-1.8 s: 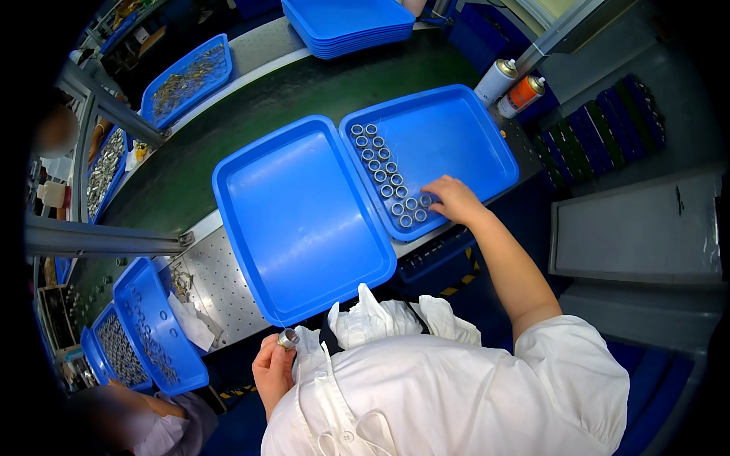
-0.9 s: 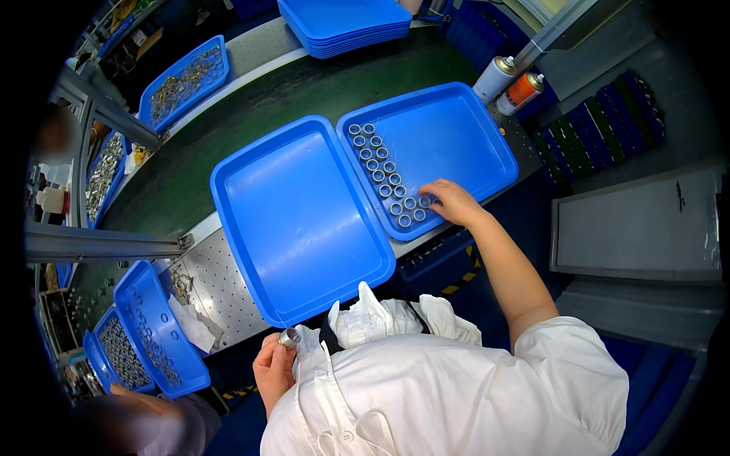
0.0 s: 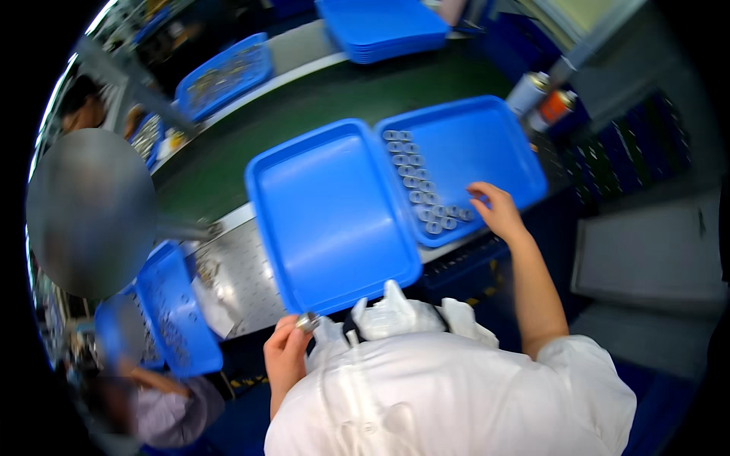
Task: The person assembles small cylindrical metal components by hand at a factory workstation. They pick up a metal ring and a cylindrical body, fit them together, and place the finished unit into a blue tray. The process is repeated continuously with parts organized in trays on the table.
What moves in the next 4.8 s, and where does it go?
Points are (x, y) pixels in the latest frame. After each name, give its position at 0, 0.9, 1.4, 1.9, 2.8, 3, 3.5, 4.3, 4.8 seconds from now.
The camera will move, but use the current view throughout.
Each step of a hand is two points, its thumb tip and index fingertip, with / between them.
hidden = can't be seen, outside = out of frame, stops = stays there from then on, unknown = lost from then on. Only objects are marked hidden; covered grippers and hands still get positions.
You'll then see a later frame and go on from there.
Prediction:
silver metal cylinder with gold ring and wire: (307, 323) (299, 325) (320, 330) (330, 322) (324, 330) (327, 330) (327, 335) stops
left hand: (301, 328)/(309, 326) (298, 344)/(285, 335) (312, 341)/(304, 338) (325, 341)/(313, 332) (316, 344)/(305, 344) (320, 346)/(313, 342) (327, 352)/(323, 348) (325, 351)/(317, 348) (322, 352)/(310, 348)
right hand: (473, 203)/(471, 190) (317, 340)/(310, 328) (341, 343)/(328, 343) (348, 337)/(338, 331) (341, 338)/(334, 330) (340, 334)/(336, 328) (337, 340)/(336, 336) (344, 350)/(335, 341) (347, 350)/(337, 344)

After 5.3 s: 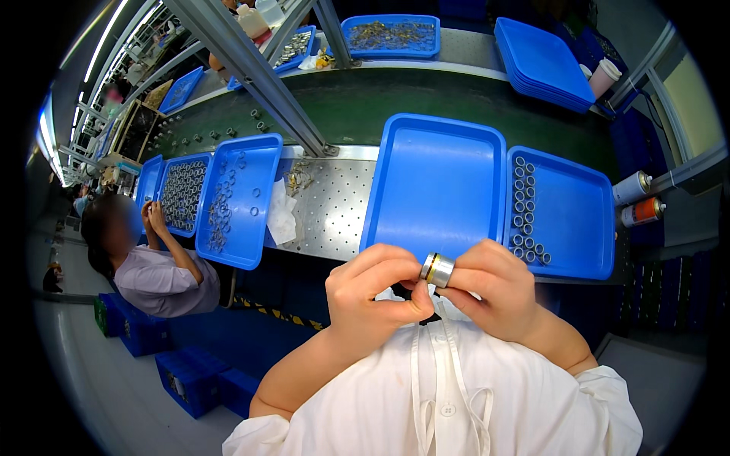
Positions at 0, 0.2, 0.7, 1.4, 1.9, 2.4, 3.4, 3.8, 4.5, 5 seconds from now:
silver metal cylinder with gold ring and wire: (437, 270) (439, 266) (442, 263) (445, 263) (444, 263) (442, 265) (445, 263) (444, 264) (445, 261) (445, 258)
left hand: (420, 278)/(417, 271) (422, 279)/(418, 272) (423, 279)/(419, 270) (425, 278)/(424, 265) (426, 276)/(424, 266) (427, 278)/(427, 267) (426, 276)/(426, 267) (426, 276)/(424, 267) (429, 272)/(429, 262) (430, 271)/(428, 261)
right hand: (442, 294)/(447, 278) (441, 294)/(447, 276) (447, 289)/(451, 273) (447, 289)/(452, 272) (448, 289)/(451, 270) (452, 286)/(454, 270) (452, 286)/(457, 271) (449, 286)/(456, 272) (455, 280)/(457, 268) (450, 282)/(457, 265)

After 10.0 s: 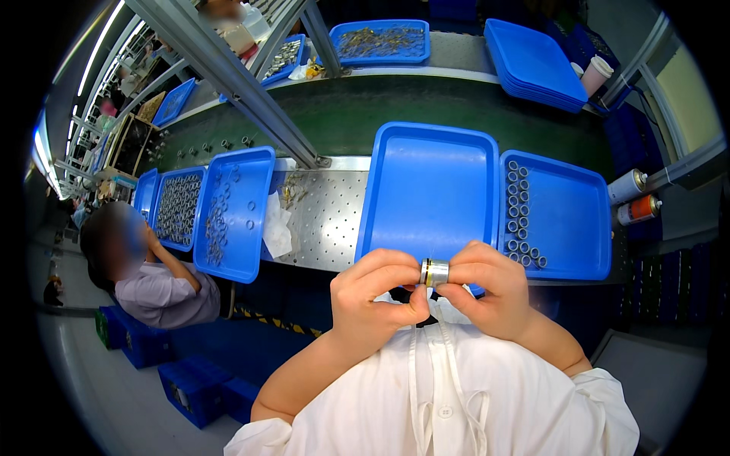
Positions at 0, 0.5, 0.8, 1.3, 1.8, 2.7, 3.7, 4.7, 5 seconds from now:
silver metal cylinder with gold ring and wire: (435, 272) (435, 272) (434, 275) (429, 276) (430, 275) (433, 270) (400, 265) (260, 256) (252, 261)
left hand: (417, 285)/(417, 276) (418, 285)/(417, 276) (417, 288)/(416, 278) (416, 288)/(413, 280) (416, 287)/(414, 278) (421, 283)/(417, 273) (390, 280)/(384, 266) (253, 265)/(248, 256) (246, 268)/(241, 261)
right hand: (438, 296)/(444, 278) (438, 294)/(442, 280) (438, 300)/(442, 282) (438, 298)/(441, 283) (440, 295)/(441, 282) (439, 292)/(442, 278) (408, 286)/(406, 268) (267, 277)/(260, 263) (258, 282)/(251, 265)

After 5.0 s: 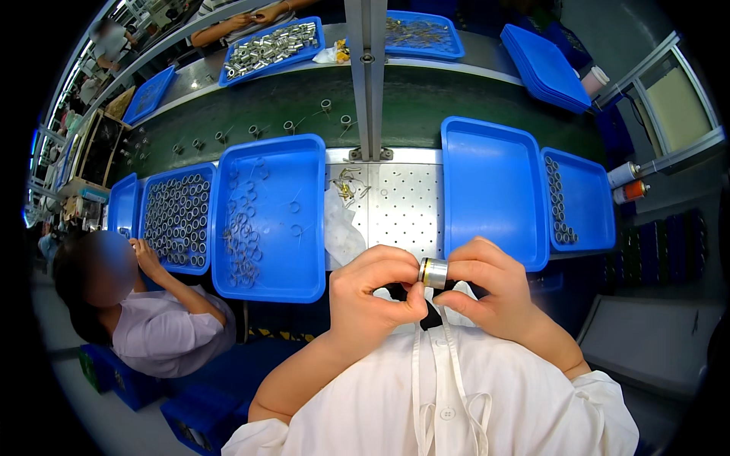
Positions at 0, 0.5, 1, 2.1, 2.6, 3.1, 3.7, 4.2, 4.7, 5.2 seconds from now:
silver metal cylinder with gold ring and wire: (433, 272) (425, 275) (449, 260) (488, 229) (486, 222) (485, 223) (488, 214) (493, 212) stops
left hand: (417, 284)/(416, 277) (410, 286)/(408, 279) (431, 272)/(431, 265) (469, 244)/(473, 233) (472, 238)/(473, 229) (468, 242)/(473, 223) (472, 228)/(474, 219) (478, 226)/(477, 216) (478, 227)/(478, 217) (480, 232)/(480, 222)
right hand: (439, 296)/(443, 277) (433, 296)/(436, 282) (455, 283)/(462, 271) (495, 250)/(502, 235) (494, 245)/(501, 227) (497, 240)/(501, 226) (494, 238)/(501, 218) (498, 235)/(504, 216) (498, 235)/(506, 217) (498, 241)/(507, 221)

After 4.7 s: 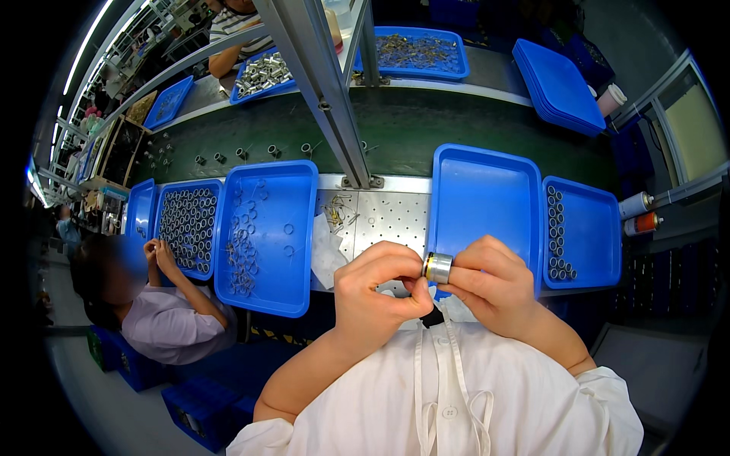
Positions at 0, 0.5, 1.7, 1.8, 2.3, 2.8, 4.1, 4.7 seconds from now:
silver metal cylinder with gold ring and wire: (437, 268) (439, 271) (434, 283) (435, 284) (429, 283) (432, 281) (442, 276) (449, 296)
left hand: (422, 280)/(420, 271) (423, 285)/(421, 278) (416, 294)/(414, 288) (416, 293)/(414, 288) (416, 294)/(416, 285) (415, 294)/(413, 286) (428, 290)/(426, 279) (443, 317)/(442, 276)
right hand: (444, 289)/(449, 275) (443, 295)/(449, 279) (437, 304)/(441, 289) (437, 305)/(442, 289) (437, 301)/(444, 288) (437, 301)/(443, 286) (447, 294)/(451, 279) (455, 309)/(460, 296)

